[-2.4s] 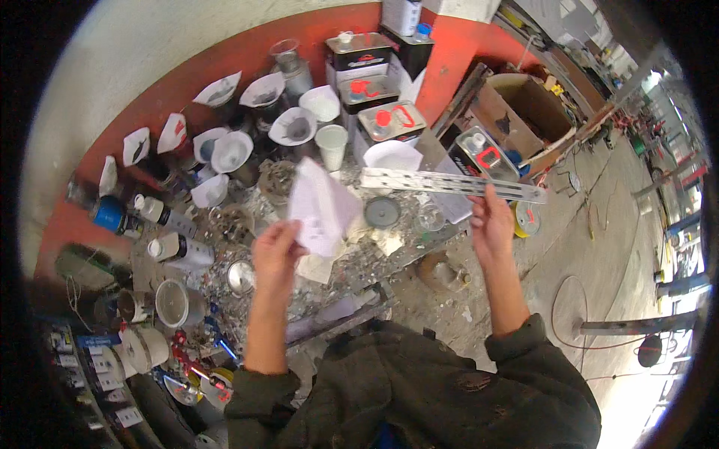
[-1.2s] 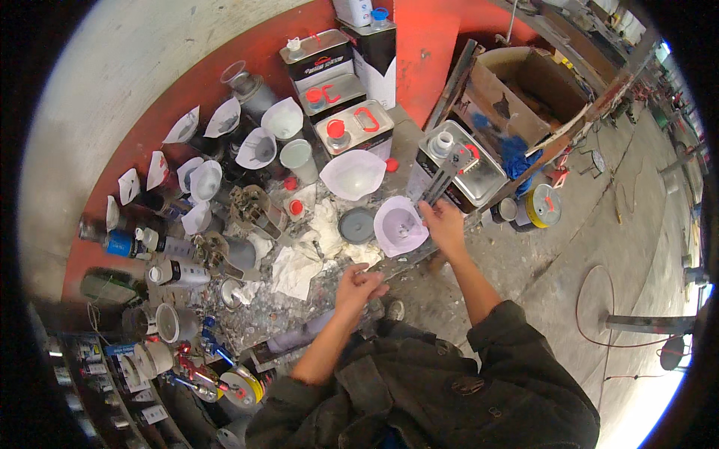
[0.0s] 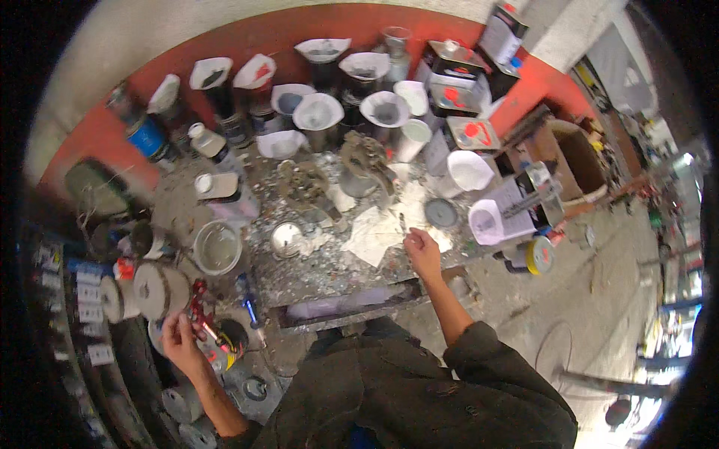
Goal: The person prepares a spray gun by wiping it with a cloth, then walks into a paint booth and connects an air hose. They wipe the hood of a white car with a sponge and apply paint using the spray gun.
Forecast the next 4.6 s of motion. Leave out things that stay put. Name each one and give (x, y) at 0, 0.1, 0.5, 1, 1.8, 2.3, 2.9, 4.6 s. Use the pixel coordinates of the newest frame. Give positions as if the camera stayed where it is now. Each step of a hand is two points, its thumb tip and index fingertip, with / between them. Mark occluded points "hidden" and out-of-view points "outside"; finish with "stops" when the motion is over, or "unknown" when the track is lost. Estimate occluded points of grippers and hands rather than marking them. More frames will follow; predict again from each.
round grey cup lid: (440, 213) (440, 213) (437, 215) (397, 235) (231, 236) (214, 255) (217, 250) (230, 244)
left hand: (179, 315)/(181, 311) (202, 314)/(203, 310) (247, 324)/(247, 320) (259, 320)/(259, 316) (256, 328)/(256, 322) (260, 319)/(260, 316) (255, 306)/(251, 303) (254, 284)/(248, 286)
right hand: (405, 240)/(412, 231) (420, 236)/(438, 229) (424, 220)/(461, 215) (385, 262)/(426, 217) (263, 247)/(213, 204) (249, 254)/(193, 250) (255, 235)/(200, 258) (299, 297)/(288, 268)

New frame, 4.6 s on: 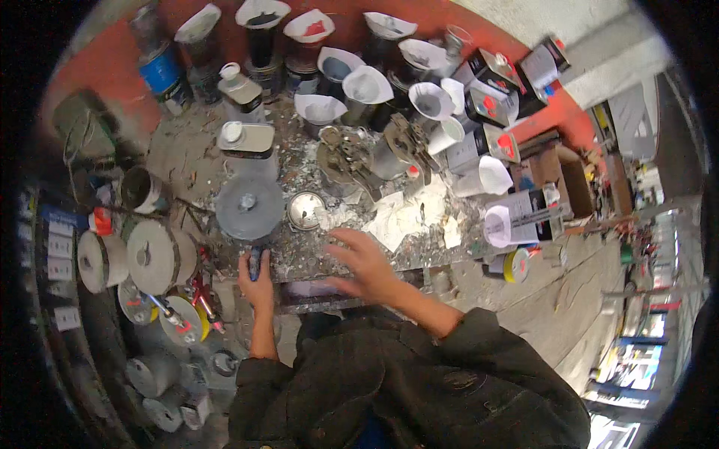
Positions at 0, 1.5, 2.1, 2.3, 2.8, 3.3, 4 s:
round grey cup lid: (249, 204) (216, 271) (232, 245) (221, 252) (227, 261) (276, 213) (302, 197)
blue spray gun with grey cup: (256, 239) (276, 300) (299, 280) (296, 283) (305, 286) (342, 260) (355, 251)
large white wiping cloth: (409, 214) (409, 214) (409, 214) (414, 217) (424, 222) (403, 257) (430, 237)
small crumpled white rag: (335, 217) (340, 245) (350, 217) (350, 217) (350, 217) (350, 217) hidden
left hand: (265, 253)/(255, 254) (281, 314)/(276, 320) (298, 295)/(288, 293) (293, 297)/(279, 297) (298, 300)/(286, 304) (336, 283)/(322, 279) (347, 273)/(333, 270)
right hand: (331, 275)/(329, 242) (352, 245)/(347, 245) (408, 229)/(412, 223) (407, 222)/(414, 213) (430, 217)/(417, 212) (413, 224)/(390, 232) (455, 213)/(438, 219)

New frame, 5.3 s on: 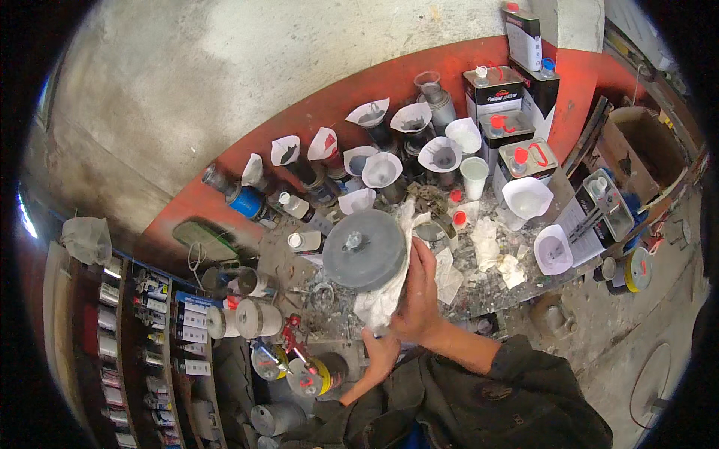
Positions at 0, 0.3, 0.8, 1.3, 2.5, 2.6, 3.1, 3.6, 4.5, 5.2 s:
round grey cup lid: (363, 248) (370, 252) (369, 271) (328, 233) (388, 264) (411, 271) (463, 313) (414, 215) (378, 268) (430, 299)
blue spray gun with grey cup: (374, 294) (384, 309) (412, 320) (380, 286) (378, 310) (387, 312) (425, 332) (409, 298) (415, 324) (414, 334)
large white wiping cloth: (388, 292) (399, 292) (423, 250) (403, 251) (470, 240) (452, 233) (410, 297) (405, 272) (439, 258) (493, 243)
left hand: (396, 321)/(389, 313) (401, 327)/(394, 320) (415, 345)/(413, 346) (387, 317)/(384, 320) (389, 322)/(381, 318) (390, 322)/(381, 317) (415, 341)/(410, 328) (421, 307)/(417, 308) (415, 346)/(413, 334) (429, 347)/(427, 332)
right hand: (374, 303)/(414, 237) (395, 287)/(399, 223) (393, 261)/(369, 245) (398, 233)/(376, 241) (485, 240)/(459, 231) (455, 255)/(432, 236) (424, 298)/(414, 302) (427, 280)/(410, 271) (415, 239)/(387, 246) (496, 259)/(510, 217)

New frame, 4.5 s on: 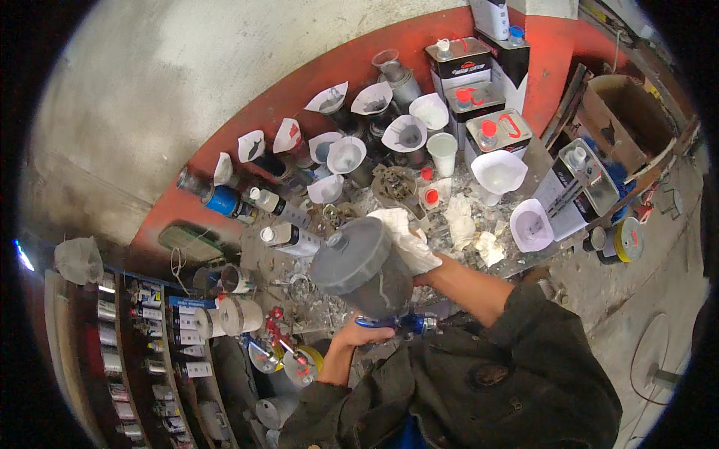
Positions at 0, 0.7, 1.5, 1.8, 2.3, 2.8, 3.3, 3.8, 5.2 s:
round grey cup lid: (349, 254) (405, 281) (608, 442) hidden hidden hidden hidden hidden hidden
blue spray gun with grey cup: (391, 308) (391, 318) (608, 437) hidden hidden hidden hidden hidden hidden
large white wiping cloth: (407, 240) (463, 222) hidden hidden hidden hidden hidden hidden hidden
left hand: (393, 331)/(390, 318) (407, 331)/(405, 316) (587, 422)/(591, 418) (610, 441)/(612, 438) unknown
right hand: (378, 223)/(352, 232) (467, 239)/(480, 193) unknown

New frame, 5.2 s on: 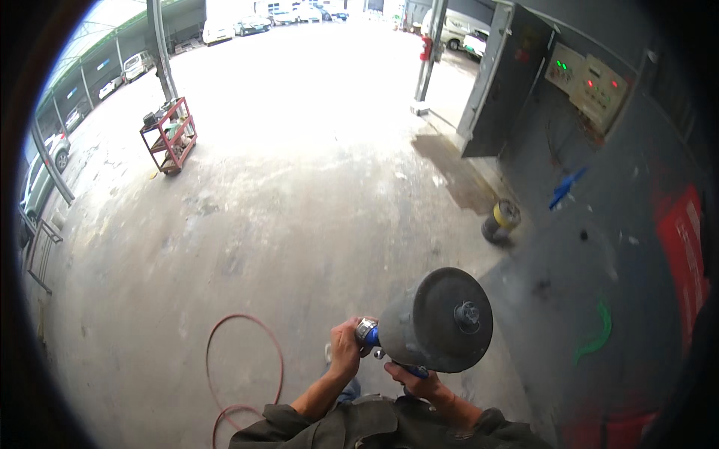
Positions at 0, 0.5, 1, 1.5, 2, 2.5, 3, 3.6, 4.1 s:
round grey cup lid: (454, 319) (443, 140) (437, 88) (427, 78) (438, 77) (476, 89) (505, 101) (538, 95) (553, 101)
blue spray gun with grey cup: (395, 337) (407, 150) (414, 90) (417, 81) (433, 79) (470, 88) (504, 101) (539, 99) (544, 102)
grey metal booth door: (511, 88) (511, 88) (511, 88) (511, 88) (515, 76) (534, 93) (537, 112) (505, 89) (476, 63)
left hand: (351, 318)/(373, 323) (380, 138)/(391, 152) (409, 105)/(405, 94) (416, 86)/(415, 85) (436, 79)/(435, 79) (471, 88)/(471, 89) (506, 102)/(507, 103) (534, 96)/(533, 96) (540, 100)/(541, 103)
right hand: (385, 368)/(389, 368) (398, 160)/(400, 163) (403, 90)/(402, 90) (408, 77)/(413, 78) (473, 89)/(472, 90) (498, 98)/(499, 99) (498, 89)/(498, 93) (485, 85)/(484, 87) (468, 80)/(469, 82)

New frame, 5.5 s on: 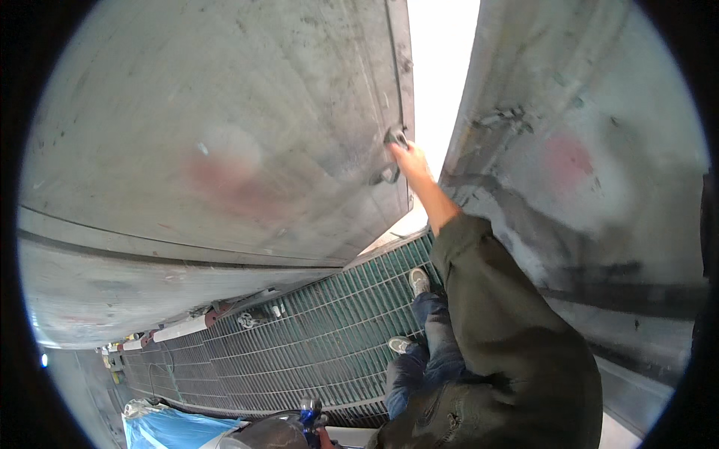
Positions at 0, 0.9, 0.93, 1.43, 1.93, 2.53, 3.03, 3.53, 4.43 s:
round grey cup lid: (230, 442) (456, 247) (460, 251) (459, 244) (425, 278) (200, 373) (157, 354) (141, 351) (122, 358)
blue spray gun with grey cup: (290, 430) (426, 250) (428, 250) (430, 248) (408, 304) (233, 398) (175, 381) (154, 371) (130, 371)
grey metal booth door: (236, 140) (297, 116) (310, 116) (320, 114) (320, 114) hidden hidden hidden hidden
left hand: (340, 383)/(326, 376) (420, 247)/(417, 239) (422, 248)/(419, 240) (425, 251)/(423, 239) (408, 315)/(401, 303) (271, 406)/(248, 408) (228, 435)/(225, 432) (208, 436)/(215, 433) (178, 413)/(183, 412)
right hand: (390, 147)/(393, 154) (428, 211)/(418, 210) (431, 211)/(423, 209) (516, 155)/(511, 146) (448, 324)/(446, 305) (260, 424)/(252, 412) (188, 392)/(190, 392) (163, 378)/(165, 378) (134, 374)/(132, 374)

